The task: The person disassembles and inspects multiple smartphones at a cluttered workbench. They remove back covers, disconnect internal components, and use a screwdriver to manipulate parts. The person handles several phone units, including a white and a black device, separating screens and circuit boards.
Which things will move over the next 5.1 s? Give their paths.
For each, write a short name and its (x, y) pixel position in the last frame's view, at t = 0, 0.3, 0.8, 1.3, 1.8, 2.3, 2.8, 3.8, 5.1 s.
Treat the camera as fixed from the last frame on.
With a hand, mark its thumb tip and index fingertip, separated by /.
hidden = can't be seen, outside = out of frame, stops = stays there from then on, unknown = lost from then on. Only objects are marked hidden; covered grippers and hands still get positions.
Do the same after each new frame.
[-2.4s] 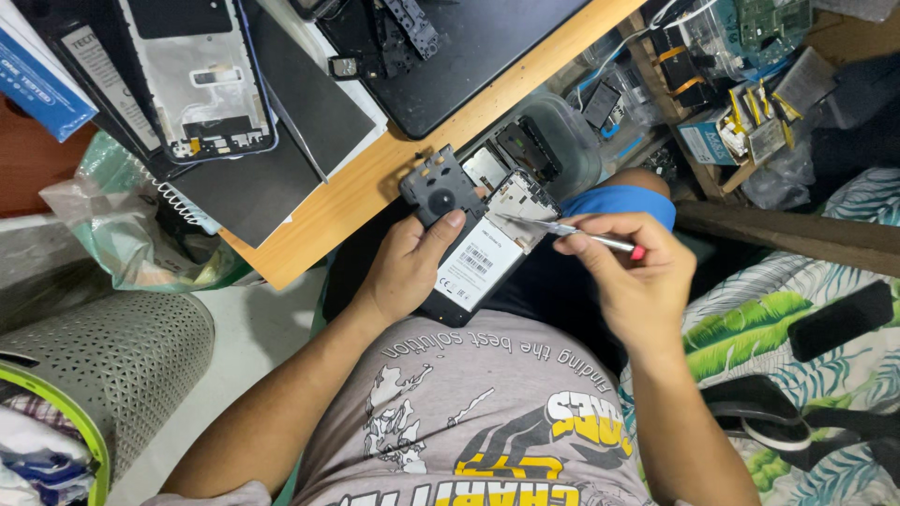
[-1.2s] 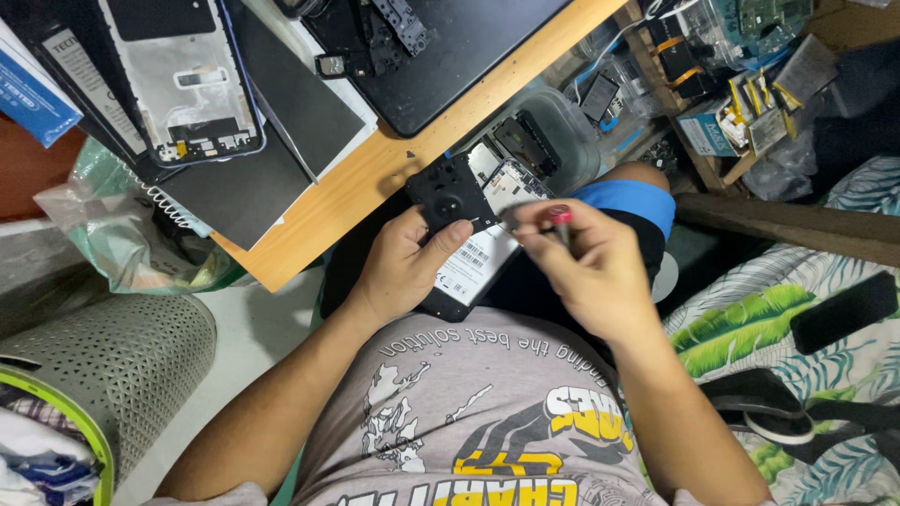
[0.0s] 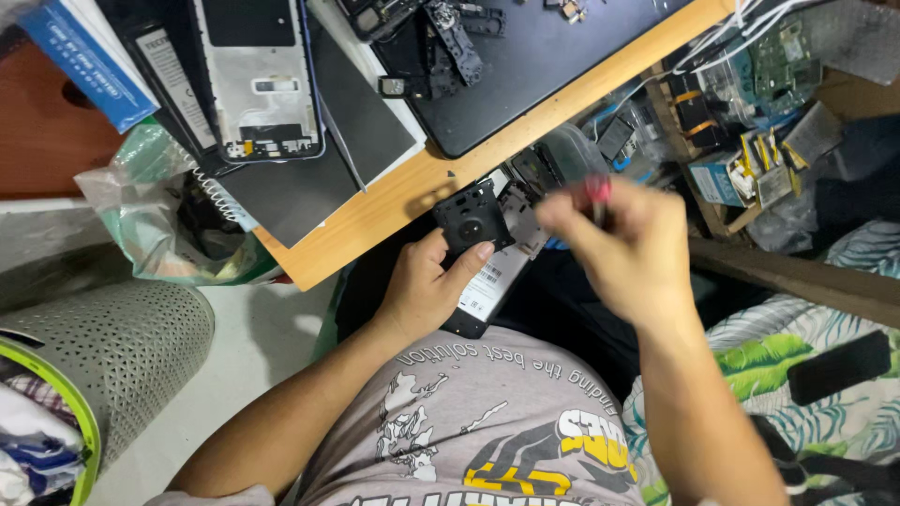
opened black smartphone with white battery label: (495, 263) (496, 268) (497, 276) (496, 257) (495, 260) (486, 256) (487, 248) (513, 277) (514, 296)
black plastic motherboard cover with camera ring: (472, 222) (478, 224) (499, 231) (542, 76) (495, 79) (521, 76) stops
precision screwdriver with red cap: (598, 201) (475, 35) (551, 197) (593, 148) (522, 105) hidden hidden (617, 238) (622, 282)
green phone circuit board: hidden hidden hidden hidden outside outside (472, 44) (542, 220) (565, 285)
left hand: (488, 250)/(483, 245) (492, 254)/(488, 242) (508, 264)/(495, 256) (482, 259)/(481, 203) (482, 250)/(487, 224) (475, 251)/(480, 226) (474, 247)/(470, 217) (511, 252)/(504, 186) (524, 269)/(518, 289)
right hand: (543, 210)/(546, 209) (453, 35)/(461, 26) (514, 216)/(510, 182) (569, 105)/(576, 97) (484, 76)/(498, 66) outside unknown

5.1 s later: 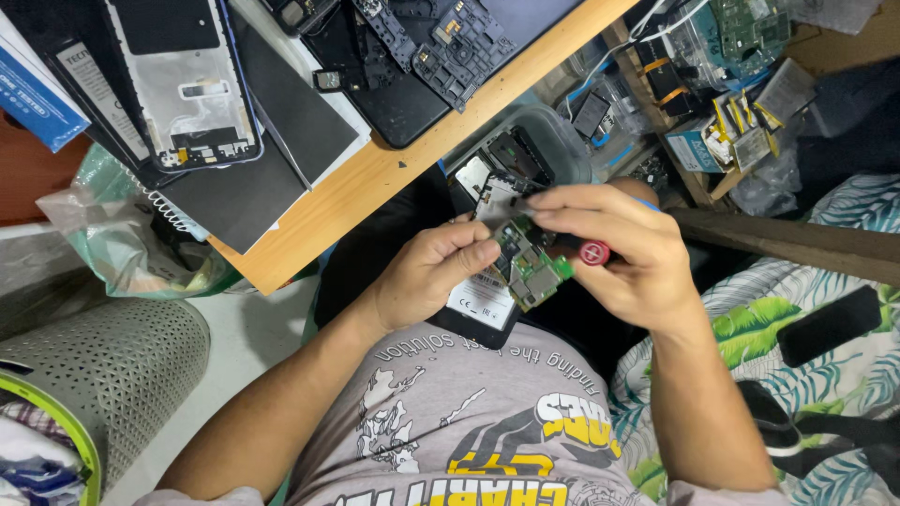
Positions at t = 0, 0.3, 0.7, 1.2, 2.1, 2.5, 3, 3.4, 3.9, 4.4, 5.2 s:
opened black smartphone with white battery label: (487, 278) (491, 275) (501, 269) (508, 270) stops
precision screwdriver with red cap: (588, 253) (579, 262) (634, 195) (594, 201) (614, 201) (618, 204) (618, 207) (621, 212) (622, 217) (614, 215) (606, 217)
green phone circuit board: (529, 261) (534, 282) (556, 198) (535, 213) (535, 211) (537, 212) (540, 210) (542, 210) (543, 214) (542, 213) (538, 219)
left hand: (492, 250)/(491, 270) (501, 256)/(494, 275) (496, 263)/(494, 162) (503, 266)/(512, 175) (507, 265)/(511, 176) (510, 267)/(513, 177) (511, 268)/(512, 182) (511, 269)/(512, 181) (513, 271)/(517, 185) (511, 270)/(513, 186) (507, 219)/(519, 208)
right hand: (569, 246)/(550, 220) (551, 255)/(540, 243) (584, 220)/(593, 191) (564, 219)/(566, 185) (569, 208)/(580, 193) (571, 206)/(580, 193) (570, 206)/(582, 194) (572, 206)/(581, 197) (574, 209)/(583, 201) (567, 208)/(581, 197) (557, 212)/(575, 197)

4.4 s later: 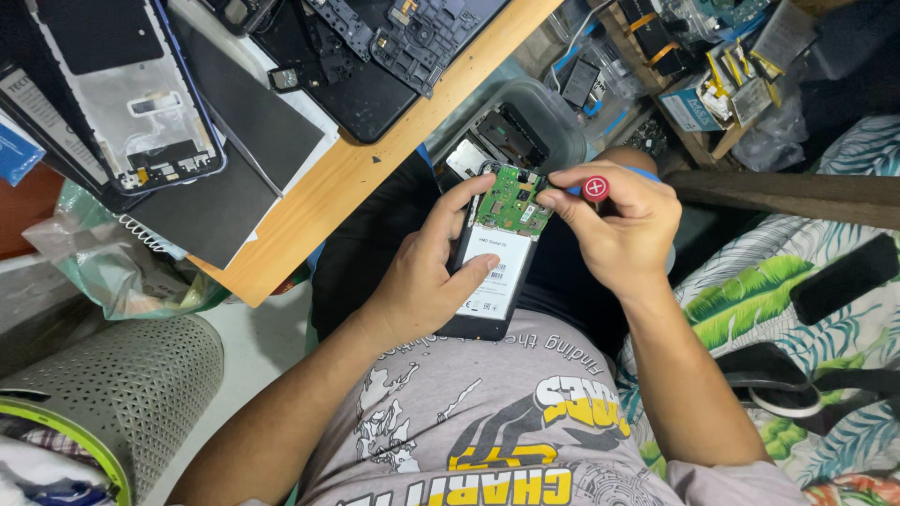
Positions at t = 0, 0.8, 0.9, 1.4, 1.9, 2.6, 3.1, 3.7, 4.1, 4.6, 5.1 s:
left hand: (492, 263)/(486, 176) (482, 211)/(495, 198) (480, 209)/(494, 199) (487, 203)/(497, 201) (483, 200)/(499, 201) (486, 200)/(502, 196) (491, 205)/(497, 201) (496, 205)/(498, 208) stops
right hand: (547, 193)/(559, 180) (536, 199)/(553, 181) (543, 198)/(557, 181) (547, 201)/(561, 163) (579, 192)/(557, 180) (549, 199)/(547, 184) (542, 204)/(543, 186) (546, 205)/(547, 189) (548, 203)/(550, 192) (548, 206)/(545, 188) (542, 208)/(543, 190)

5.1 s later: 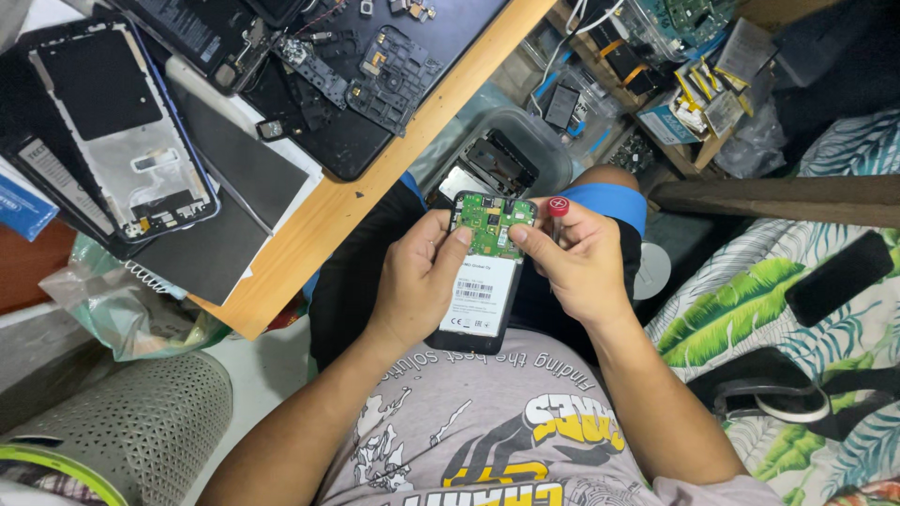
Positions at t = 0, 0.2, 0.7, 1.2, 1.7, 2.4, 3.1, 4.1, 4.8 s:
opened black smartphone with white battery label: (481, 274) (481, 276) (480, 275) (486, 275) (483, 275) (484, 275) (465, 276) (414, 275) (409, 274)
precision screwdriver with red cap: (557, 228) (558, 228) (553, 233) (554, 235) (553, 235) (551, 231) (525, 219) (484, 176) (440, 160)
green phone circuit board: (494, 226) (495, 229) (492, 228) (502, 231) (500, 230) (500, 231) (475, 227) (407, 223) (405, 224)
left hand: (467, 232)/(475, 237) (468, 235)/(471, 235) (484, 247)/(472, 227) (475, 257)/(478, 235) (454, 252)/(472, 241) (457, 250)/(467, 248) (439, 250)/(446, 255) (408, 237)/(415, 222) (408, 238)/(412, 221)
right hand: (517, 232)/(517, 215) (518, 234)/(519, 219) (519, 231)/(522, 219) (516, 239)/(522, 218) (512, 240)/(520, 219) (510, 239)/(516, 219) (488, 234)/(491, 217) (440, 185)/(442, 169) (416, 119)/(399, 109)

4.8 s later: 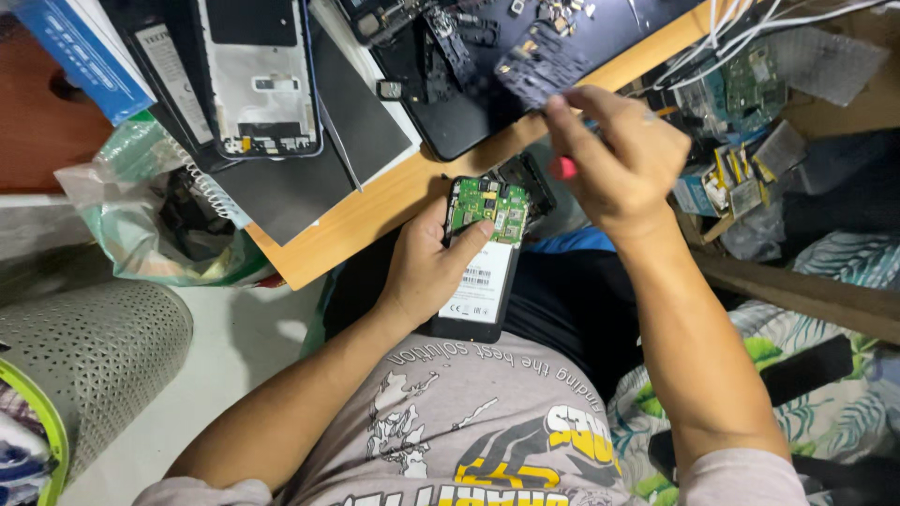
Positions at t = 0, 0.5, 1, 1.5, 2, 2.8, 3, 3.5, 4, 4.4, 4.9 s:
opened black smartphone with white battery label: (478, 260) (498, 276) (504, 272) (506, 271) (506, 274) (510, 288) (505, 290) (505, 289) (516, 280) (509, 299) (509, 293)
black plastic motherboard cover with camera ring: (541, 67) (532, 208) (530, 230) (535, 223) (528, 226) (521, 243) (516, 247) (513, 247) (517, 232) (510, 247) (516, 243)
precision screwdriver with red cap: (571, 160) (617, 255) (598, 247) (592, 253) (588, 253) (608, 238) (601, 235) (591, 267) (595, 276) (568, 281) (673, 211)
green phone circuit board: (489, 211) (497, 235) (512, 198) hidden hidden hidden hidden hidden hidden hidden hidden
left hand: (490, 225)/(494, 210) (476, 204)/(506, 225) (500, 213)/(517, 226) (476, 205)/(523, 218) (499, 211)/(522, 225) (534, 208)/(525, 220) (538, 215)/(521, 222) (550, 231)/(539, 233) (543, 212)/(537, 212) (529, 216)/(526, 220) (545, 220)/(534, 229)
right hand: (557, 115)/(557, 101) (579, 228)/(588, 227) (540, 263)/(578, 187) (528, 259)/(580, 205) (521, 264)/(574, 207) (556, 234)/(560, 232) (548, 233)/(555, 232) (529, 272)/(538, 263) (534, 268)/(544, 259) (527, 269)/(546, 284) (655, 160)/(657, 152)

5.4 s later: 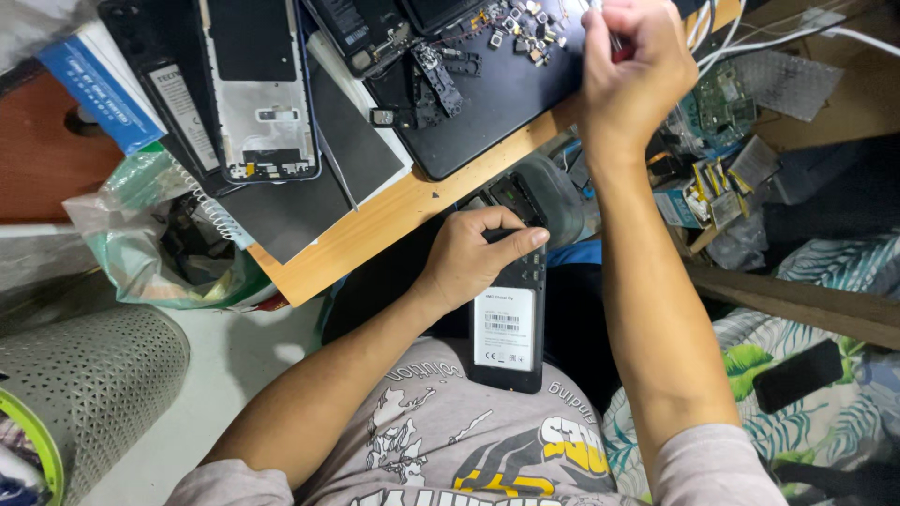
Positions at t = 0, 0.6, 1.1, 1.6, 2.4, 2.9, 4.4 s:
opened black smartphone with white battery label: (509, 309) (508, 306) (518, 306) (524, 288) (530, 304) (521, 304) (505, 285)
black plastic motherboard cover with camera ring: (517, 261) (517, 258) (532, 254) (539, 239) (552, 263) (536, 260) (514, 238)
precision screwdriver with red cap: (607, 28) (588, 14) (591, 27) (594, 41) (594, 41) hidden hidden
left hand: (543, 235)/(527, 243) (541, 230)/(529, 243) (543, 221)/(524, 220) (514, 255)/(502, 260) (530, 276)/(511, 276) (528, 274)/(512, 276) (516, 259)/(512, 247)
right hand: (599, 5)/(610, 20) (588, 15)/(598, 5) (540, 270)/(539, 265) (555, 258)/(556, 257) (553, 247)/(550, 239) (558, 278)/(552, 261) unknown

